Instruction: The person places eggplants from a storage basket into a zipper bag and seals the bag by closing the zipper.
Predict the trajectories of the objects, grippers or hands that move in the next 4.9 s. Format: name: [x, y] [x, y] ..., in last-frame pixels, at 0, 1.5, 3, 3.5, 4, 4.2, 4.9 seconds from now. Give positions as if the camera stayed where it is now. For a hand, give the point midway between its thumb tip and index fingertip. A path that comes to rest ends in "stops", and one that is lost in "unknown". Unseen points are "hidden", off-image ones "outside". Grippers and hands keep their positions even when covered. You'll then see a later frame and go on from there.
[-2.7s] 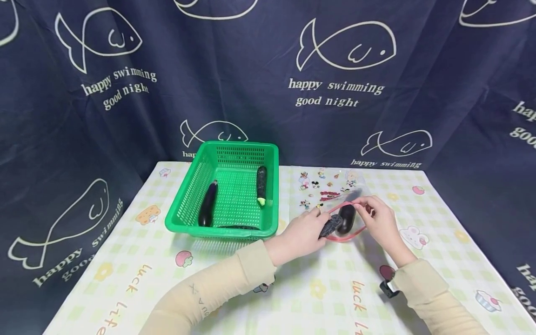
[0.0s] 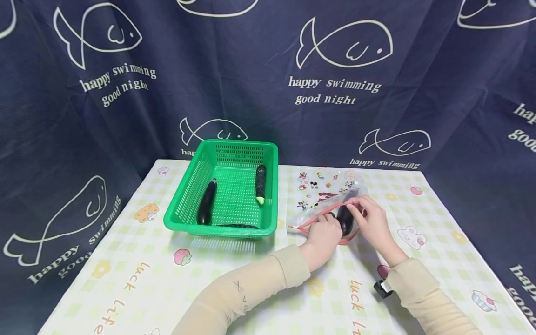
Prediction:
left hand: [337, 226] [328, 247] [330, 246] [332, 241] [335, 238] stops

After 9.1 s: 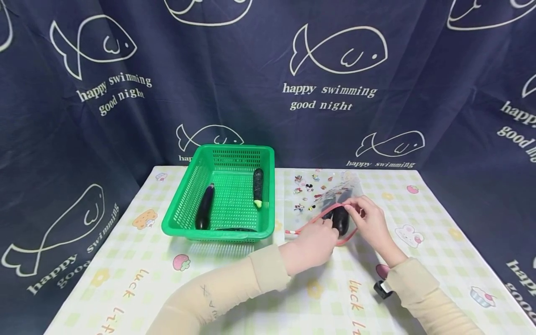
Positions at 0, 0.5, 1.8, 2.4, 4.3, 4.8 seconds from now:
left hand: [337, 241] [334, 233] [285, 177] [247, 172] unknown

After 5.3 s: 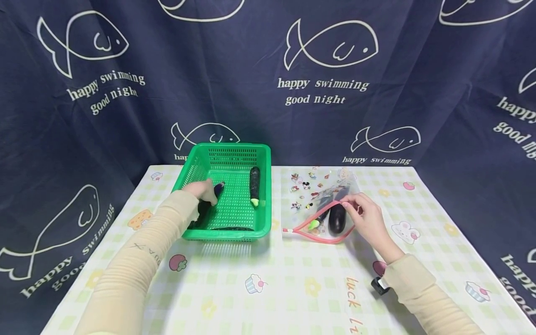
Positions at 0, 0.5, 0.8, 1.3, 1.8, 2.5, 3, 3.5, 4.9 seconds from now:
glossy purple eggplant: [207, 204] [211, 198] [214, 196] [221, 189] [235, 187] [261, 191] [281, 207] [299, 222] [326, 241]
left hand: [216, 190] [221, 187] [226, 182] [232, 176] [247, 175] [272, 181] [295, 198] [314, 216] [339, 236]

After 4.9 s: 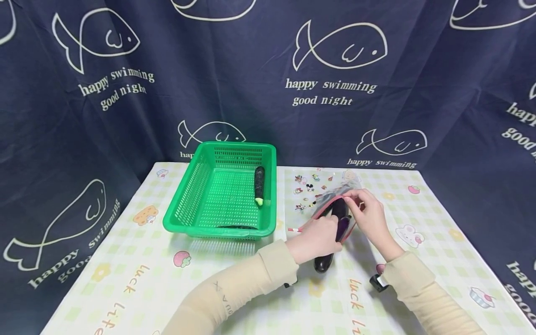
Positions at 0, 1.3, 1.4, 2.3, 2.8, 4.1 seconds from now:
glossy purple eggplant: [331, 242] [329, 234] [329, 234] [331, 232] [331, 235] [335, 227]
left hand: [344, 237] [341, 230] [341, 229] [334, 251] [330, 252] [336, 244]
right hand: [351, 197] [351, 198] [351, 198] [354, 204] [357, 208] [359, 208]

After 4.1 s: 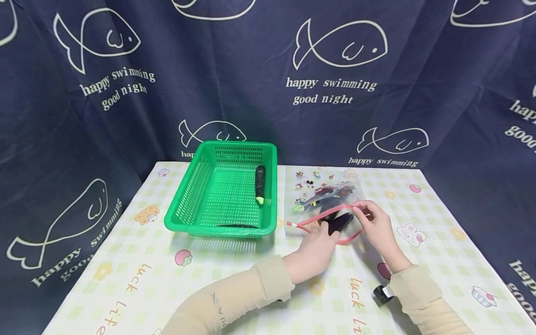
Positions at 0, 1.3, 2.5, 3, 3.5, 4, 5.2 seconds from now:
glossy purple eggplant: [335, 226] [338, 219] [339, 217] [340, 216] [340, 212] stops
left hand: [337, 243] [346, 242] [350, 241] [351, 241] [353, 235] stops

